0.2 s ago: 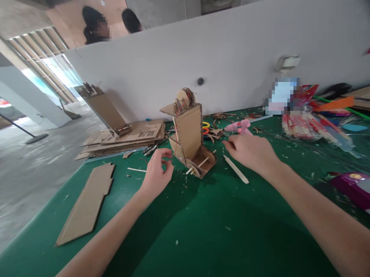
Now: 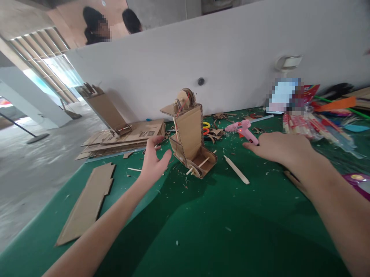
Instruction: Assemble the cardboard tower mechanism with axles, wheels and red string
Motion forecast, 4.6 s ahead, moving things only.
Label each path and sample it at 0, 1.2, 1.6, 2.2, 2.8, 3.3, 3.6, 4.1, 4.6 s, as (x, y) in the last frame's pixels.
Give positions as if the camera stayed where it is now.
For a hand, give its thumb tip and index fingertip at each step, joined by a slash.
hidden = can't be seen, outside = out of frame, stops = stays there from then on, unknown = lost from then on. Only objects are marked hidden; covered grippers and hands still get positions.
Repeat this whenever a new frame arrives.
cardboard tower with wheels and red string: (189, 137) (166, 146) (166, 146) (166, 147) (163, 152) (164, 152) (165, 152) (168, 149) (167, 149)
pink hot glue gun: (244, 129) (236, 158) (231, 161) (233, 161) (236, 159) (236, 161) (238, 158) (243, 159) (243, 161)
left hand: (169, 150)/(163, 138) (175, 132)/(169, 125) (175, 132)/(167, 127) (175, 132)/(165, 130) (171, 133)/(155, 125) (171, 133)/(152, 123) (172, 133)/(154, 123) (177, 137)/(162, 121) (176, 137)/(162, 123)
right hand: (240, 145)/(260, 148) (228, 173)/(232, 176) (224, 174)/(233, 178) (225, 174)/(230, 178) (226, 170)/(228, 174) (228, 170)/(237, 175) (228, 169)/(230, 173) (235, 173)/(241, 176) (235, 174)/(240, 177)

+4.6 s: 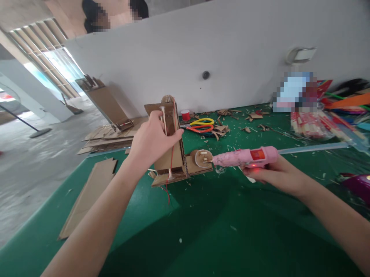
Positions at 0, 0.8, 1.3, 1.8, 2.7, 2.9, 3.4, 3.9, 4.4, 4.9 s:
cardboard tower with wheels and red string: (171, 145) (186, 130) (185, 134) (187, 133) (187, 132) (186, 131) (187, 132) (188, 132) stops
pink hot glue gun: (253, 158) (266, 129) (262, 132) (266, 135) stops
left hand: (180, 131)/(166, 117) (183, 137)/(182, 115) (174, 138)/(177, 119) (177, 136)/(180, 120) (204, 168)/(195, 164) (199, 167)/(195, 164) (203, 170)/(200, 162) (190, 168)/(187, 161) (188, 170)/(183, 163) (192, 171)/(186, 162)
right hand: (243, 171)/(249, 174) (256, 139)/(260, 145) (255, 141)/(260, 141) (258, 160)/(261, 158) (212, 160)/(209, 164) stops

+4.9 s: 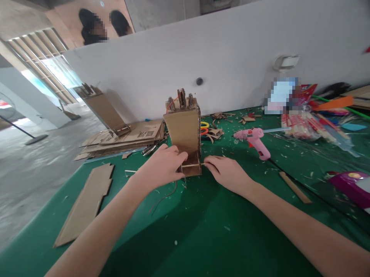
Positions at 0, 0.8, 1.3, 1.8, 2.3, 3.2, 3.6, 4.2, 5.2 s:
left hand: (186, 174)/(180, 165) (187, 173)/(184, 163) (199, 172)/(193, 164) (198, 173)/(192, 164) (181, 165)/(186, 149) (201, 175)/(194, 163) (203, 177)/(196, 159) (180, 142)/(165, 119) (181, 143)/(181, 133)
right hand: (208, 163)/(205, 166) (209, 162)/(205, 164) (207, 164)/(205, 166) (208, 164)/(205, 167) (208, 163)/(207, 166) (208, 163)/(205, 165) (209, 163)/(205, 164) (214, 159)/(209, 159) (200, 178)/(194, 161)

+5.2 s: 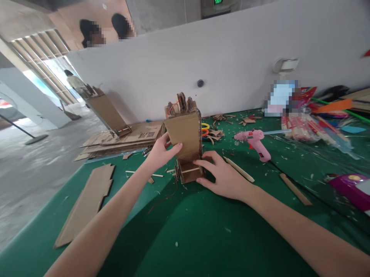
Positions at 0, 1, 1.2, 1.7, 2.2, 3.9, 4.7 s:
cardboard tower with wheels and red string: (185, 139) (189, 140) (190, 140) (187, 141) (188, 141) (186, 145) (175, 142)
pink hot glue gun: (254, 139) (254, 139) (254, 139) (254, 139) (254, 139) (254, 139) (235, 161)
left hand: (182, 144)/(182, 135) (186, 149)/(184, 140) (187, 149)/(183, 142) (191, 153)/(179, 145) (193, 159)/(190, 145) (187, 158)/(170, 127) (176, 135)/(167, 120)
right hand: (201, 179)/(195, 162) (212, 167)/(203, 162) (212, 167)/(203, 161) (216, 163)/(206, 155) (216, 161)/(207, 154) (248, 149)/(264, 153) (225, 168)/(226, 173)

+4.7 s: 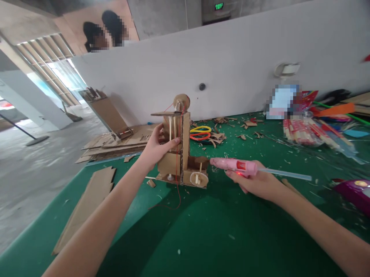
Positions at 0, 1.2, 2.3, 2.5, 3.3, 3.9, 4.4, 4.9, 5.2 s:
pink hot glue gun: (239, 165) (230, 171) (233, 173) (234, 173) (232, 175) stops
left hand: (179, 139)/(170, 124) (177, 139)/(170, 126) (175, 173)/(166, 157) (200, 200)/(196, 181) (205, 186)/(200, 181) (203, 187)/(202, 179) (204, 189)/(204, 179) (208, 191)/(199, 180) (204, 191)/(204, 181)
right hand: (228, 173)/(229, 178) (222, 176)/(221, 178) (226, 177)/(233, 181) (226, 177)/(235, 181) (225, 178)/(227, 177) (224, 179)/(229, 181) (224, 179)/(227, 179) stops

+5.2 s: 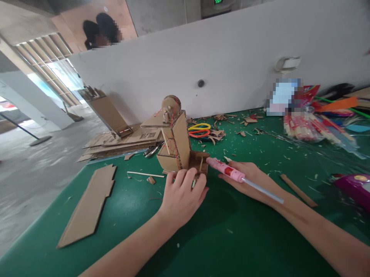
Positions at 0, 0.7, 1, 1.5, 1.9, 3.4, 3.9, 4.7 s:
left hand: (202, 187)/(202, 177) (204, 188)/(198, 174) (192, 191)/(186, 192) (192, 191)/(192, 177) (193, 191)/(192, 193) (197, 183)/(195, 188) (194, 183)/(192, 191) (194, 186)/(193, 174)

